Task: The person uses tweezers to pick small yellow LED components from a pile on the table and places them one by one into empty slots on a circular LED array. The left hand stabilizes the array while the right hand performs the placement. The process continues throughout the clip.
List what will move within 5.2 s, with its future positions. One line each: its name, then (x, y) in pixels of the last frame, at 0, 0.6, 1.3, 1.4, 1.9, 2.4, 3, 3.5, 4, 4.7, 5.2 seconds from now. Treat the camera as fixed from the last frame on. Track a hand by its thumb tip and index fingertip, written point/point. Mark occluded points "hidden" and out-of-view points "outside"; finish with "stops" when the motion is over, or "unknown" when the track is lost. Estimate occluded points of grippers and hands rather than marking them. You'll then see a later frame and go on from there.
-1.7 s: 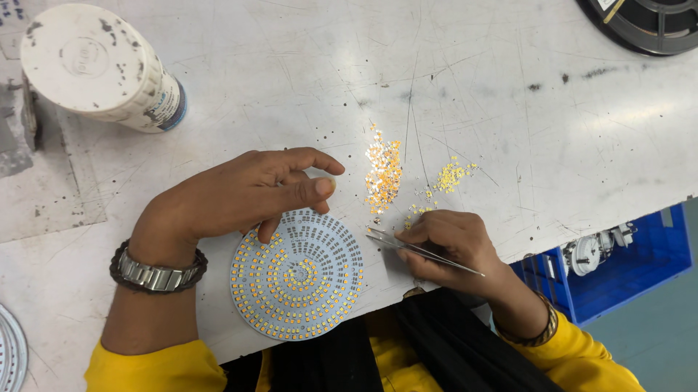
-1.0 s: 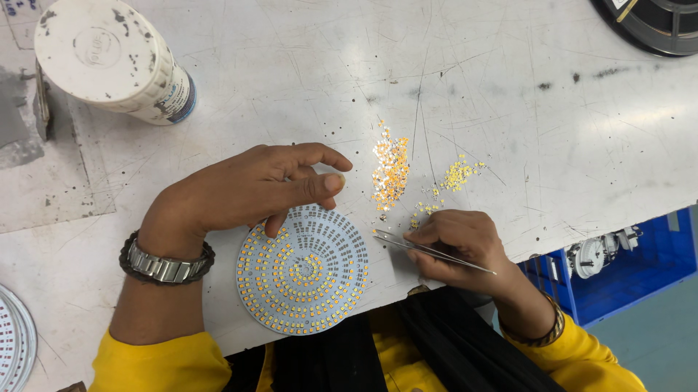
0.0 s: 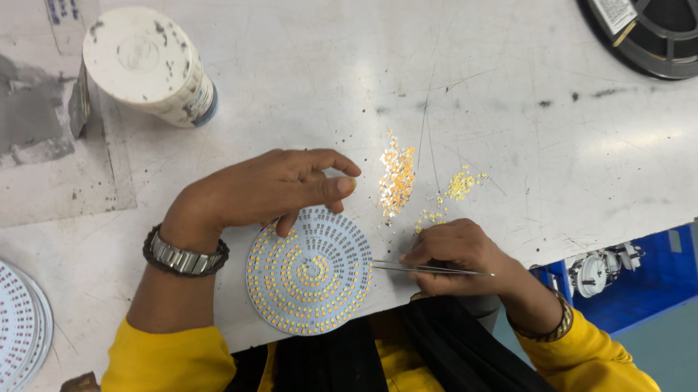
metal tweezers: (432, 269) (440, 242) (436, 269) (434, 269) (456, 253) (443, 240) (443, 247) (429, 264) (460, 235) (454, 236) (443, 243)
left hand: (358, 186)/(357, 176) (356, 187)/(358, 174) (368, 191)/(364, 181) (363, 191)/(366, 182) (361, 193)/(363, 184) (363, 195)/(361, 186) (357, 194)/(361, 187) (369, 191)/(363, 181) (359, 194)/(359, 186) (358, 197)/(356, 189) (352, 200)/(358, 189)
right hand: (416, 278)/(412, 264) (415, 241)/(423, 229) (419, 279)/(414, 266) (416, 281)/(411, 266) (420, 253)/(429, 246) (418, 241)/(422, 227) (420, 249)/(425, 239) (413, 274)/(405, 261) (437, 232)/(441, 225) (430, 236)/(434, 226) (420, 247)/(425, 234)

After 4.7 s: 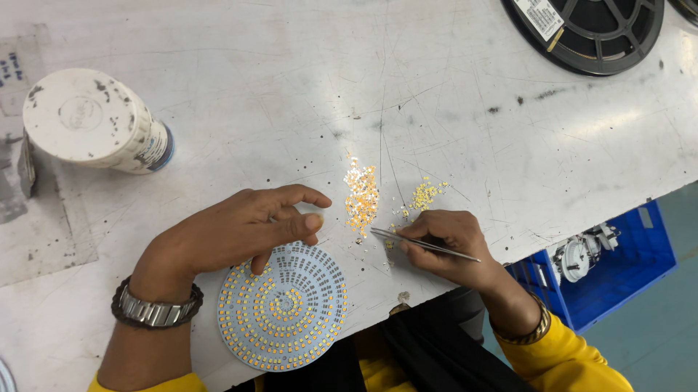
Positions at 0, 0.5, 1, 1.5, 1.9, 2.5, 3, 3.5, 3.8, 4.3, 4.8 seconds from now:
metal tweezers: (426, 245) (416, 253) (421, 250) (426, 268) (402, 266) (471, 192) (511, 167) (532, 160) (545, 184) (512, 166) (488, 161)
left hand: (325, 220)/(326, 210) (320, 223)/(328, 209) (323, 224)/(327, 211) (322, 219)/(331, 206) (339, 220)/(336, 206) (320, 216)/(330, 209) (310, 214)/(312, 206) (315, 209)/(321, 207) (325, 205)/(325, 203) (319, 213)/(323, 204) (317, 218)/(325, 208)
right hand: (404, 248)/(407, 237) (395, 260)/(398, 246) (399, 254)/(401, 241) (403, 278)/(400, 267) (387, 283)/(378, 273) (496, 192)/(477, 194) (526, 169)/(520, 161) (551, 158)/(538, 150) (546, 170)/(531, 166) (508, 151)/(491, 139) (484, 133)/(459, 124)

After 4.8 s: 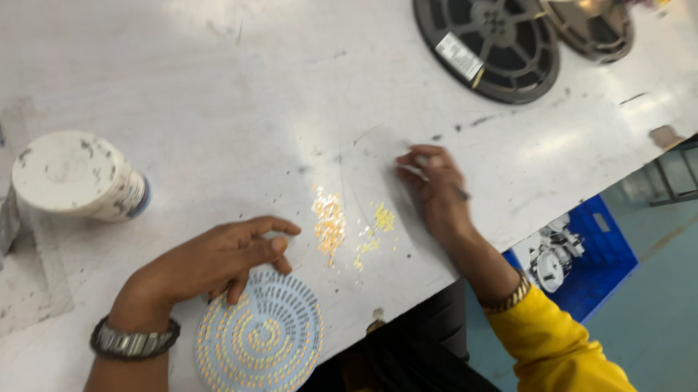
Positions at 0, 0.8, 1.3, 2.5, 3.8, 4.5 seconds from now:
metal tweezers: (441, 179) (417, 195) (401, 239) (373, 261) (377, 259) (379, 252)
pile of small yellow LED chips: (383, 218) (383, 218) (371, 253) hidden hidden hidden
left hand: (291, 242)/(299, 235) (290, 241)/(296, 238) (296, 237)/(303, 231) (302, 232)/(301, 234) stops
right hand: (433, 154)/(412, 150) (415, 184)/(389, 185) (383, 237)/(367, 251) (355, 270)/(357, 261) (363, 270)/(365, 256) (365, 254)/(370, 251)

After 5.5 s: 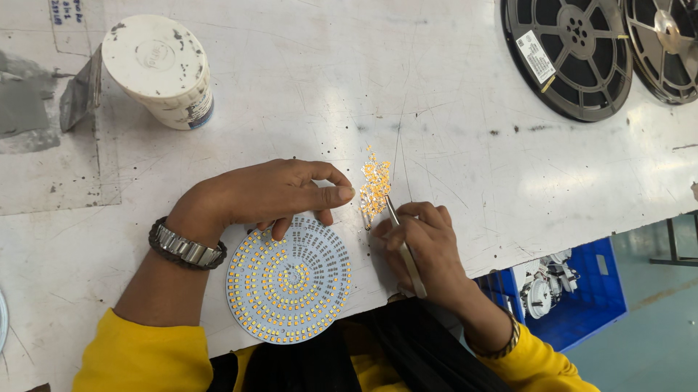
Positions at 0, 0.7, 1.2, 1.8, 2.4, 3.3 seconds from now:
metal tweezers: (405, 246) (393, 243) (385, 232) (380, 229) (384, 230) (399, 225)
left hand: (355, 196)/(344, 196) (357, 197)/(345, 197) (355, 196)/(344, 196) (357, 194)/(345, 195) (357, 185)/(343, 190) (352, 183)/(341, 188)
right hand: (388, 247)/(395, 246) (363, 247)/(387, 245) (372, 230)/(375, 231) (369, 233)/(368, 229) (368, 230)/(374, 228) (374, 225)/(392, 225)

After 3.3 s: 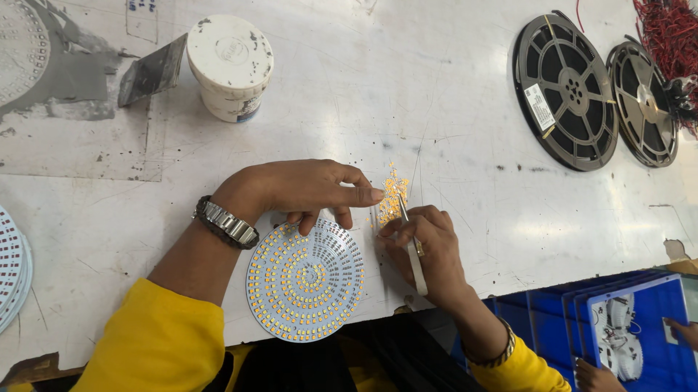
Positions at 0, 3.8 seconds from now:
metal tweezers: (411, 244) (479, 230)
left hand: (379, 196)/(360, 202) outside
right hand: (386, 242)/(406, 243) (458, 217)/(470, 212)

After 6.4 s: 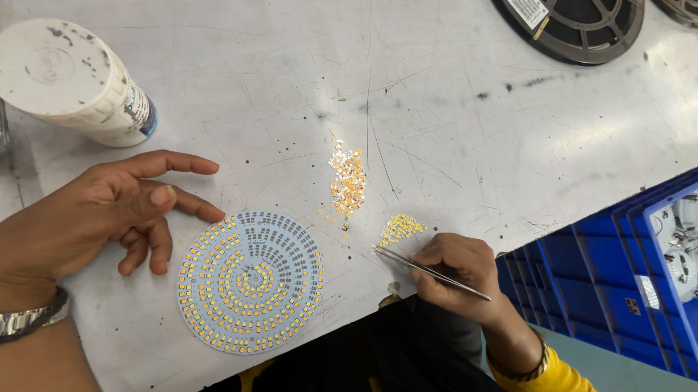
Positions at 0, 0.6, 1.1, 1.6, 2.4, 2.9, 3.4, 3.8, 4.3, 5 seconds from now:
metal tweezers: (433, 273) (435, 271) (429, 285) (380, 316) (433, 281) (428, 300) (426, 306) (426, 306) (423, 302) (409, 301)
single yellow LED chip: hidden hidden hidden hidden (381, 249) (369, 270) (366, 275) (366, 275) (363, 277) (345, 283)
left hand: (173, 183)/(211, 174) (178, 184)/(216, 175) (188, 182)/(220, 169) (196, 178)/(227, 163) (183, 187)/(214, 173) (180, 186)/(211, 172) (179, 184)/(209, 174) (176, 184)/(210, 173) (179, 185)/(210, 172) (198, 192)/(226, 174)
right hand: (415, 272)/(420, 263) (413, 267)/(421, 257) (404, 283)/(412, 275) (361, 313)/(364, 300) (414, 280)/(423, 269) (407, 296)/(416, 285) (405, 304)/(413, 293) (405, 305)/(411, 293) (401, 300)/(408, 290) (388, 300)/(393, 292)

